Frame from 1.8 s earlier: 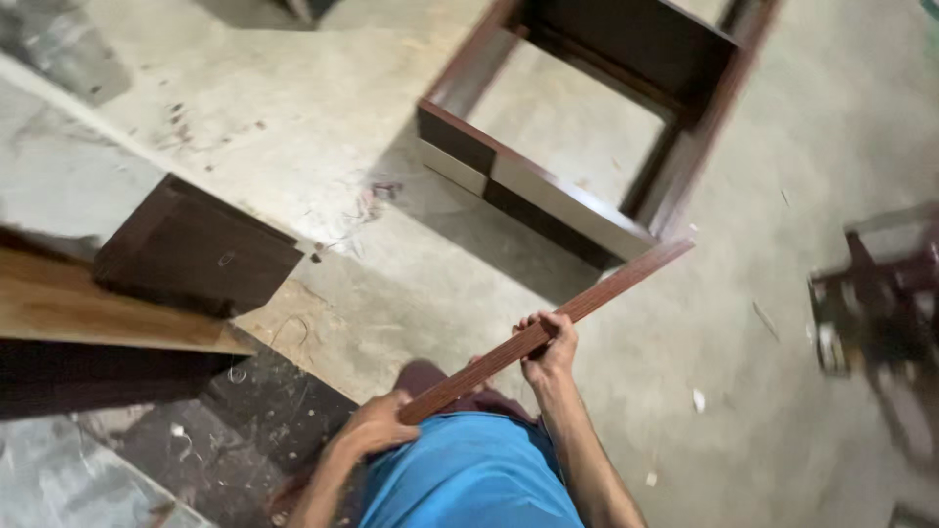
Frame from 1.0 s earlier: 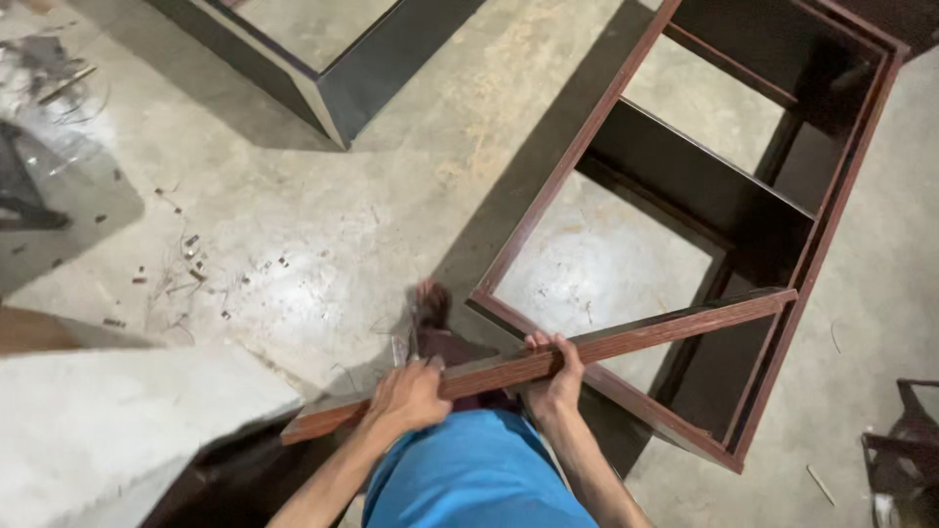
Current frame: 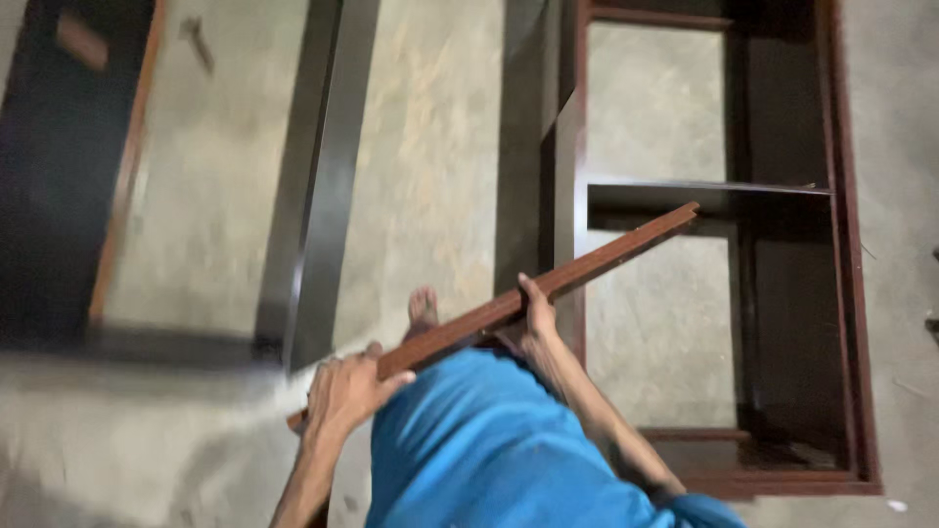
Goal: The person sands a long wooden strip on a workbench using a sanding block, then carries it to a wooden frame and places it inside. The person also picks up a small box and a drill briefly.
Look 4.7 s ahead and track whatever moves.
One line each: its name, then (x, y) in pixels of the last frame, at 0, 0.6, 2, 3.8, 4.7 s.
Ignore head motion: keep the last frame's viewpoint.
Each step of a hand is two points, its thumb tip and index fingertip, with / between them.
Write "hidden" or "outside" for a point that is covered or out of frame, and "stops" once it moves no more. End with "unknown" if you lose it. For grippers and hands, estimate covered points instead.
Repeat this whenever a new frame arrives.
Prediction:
bundle of long reddish-brown wooden strips: (499, 311) (560, 183) outside (694, 195) (664, 261)
small cardboard box: hidden hidden outside outside (611, 196)
left hand: (409, 378)/(374, 357) (490, 173)/(474, 146) outside (782, 122)/(783, 149) (741, 239)/(745, 256)
right hand: (523, 278)/(518, 288) (574, 176)/(561, 190) outside outside (627, 189)/(623, 192)

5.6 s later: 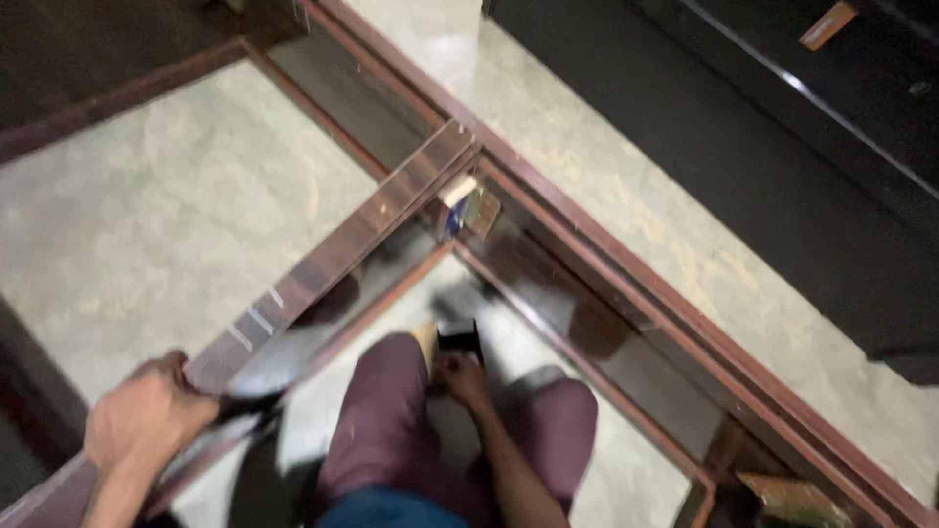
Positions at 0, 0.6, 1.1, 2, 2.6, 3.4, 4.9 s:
bundle of long reddish-brown wooden strips: (271, 315) (243, 376) (280, 373) (261, 375) (224, 358) (304, 330) (336, 356)
left hand: (210, 390)/(186, 374) (192, 452)/(171, 446) (224, 445)/(188, 453) (184, 466)/(164, 434) (144, 416)/(94, 388) (26, 517)/outside (273, 462)/(231, 469)
right hand: (436, 377)/(440, 370) (392, 273)/(387, 269) (359, 280)/(369, 271) (355, 292)/(350, 283) (337, 254)/(336, 257) (336, 246)/(342, 254) (432, 225)/(447, 225)

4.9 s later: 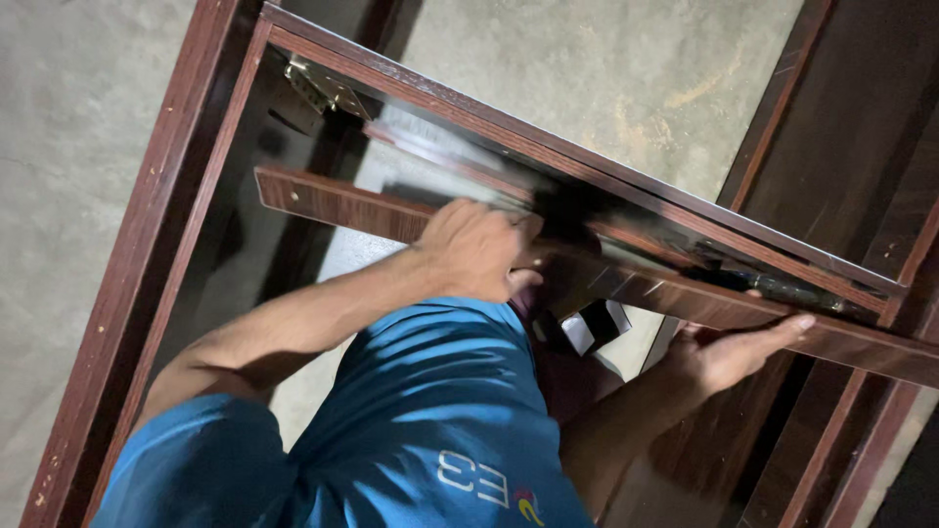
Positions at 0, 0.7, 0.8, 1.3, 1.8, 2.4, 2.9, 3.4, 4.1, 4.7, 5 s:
bundle of long reddish-brown wooden strips: (616, 279) (577, 214) (598, 217) (276, 92) (174, 80) hidden hidden hidden hidden hidden hidden
left hand: (520, 279)/(498, 245) (529, 228)/(556, 170) (523, 228)/(538, 164) (301, 139)/(237, 85) (205, 114)/(152, 106) (231, 137)/(200, 135) unknown
right hand: (812, 324)/(791, 318) (788, 293)/(762, 289) (764, 289)/(769, 284) (686, 246)/(687, 227) (686, 248)/(685, 233) (658, 342)/(657, 337) (585, 327)/(594, 324) (602, 326)/(607, 325) (628, 373)/(624, 358) (751, 387)/(754, 372) (849, 215)/(848, 193)

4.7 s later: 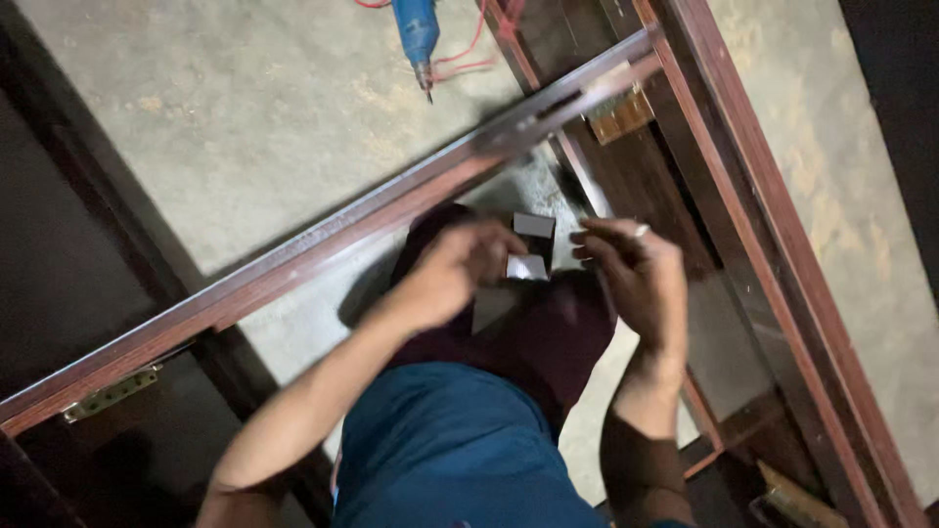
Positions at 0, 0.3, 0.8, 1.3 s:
blue electric drill: (417, 29) (417, 29) (451, 55) (420, 68)
left hand: (487, 258)/(512, 259) (432, 140)/(428, 141) (468, 196)/(466, 208) (492, 216)/(486, 223)
right hand: (588, 237)/(582, 221) (501, 42)/(485, 24) (455, 20)/(453, 15) (435, 37)/(422, 28)

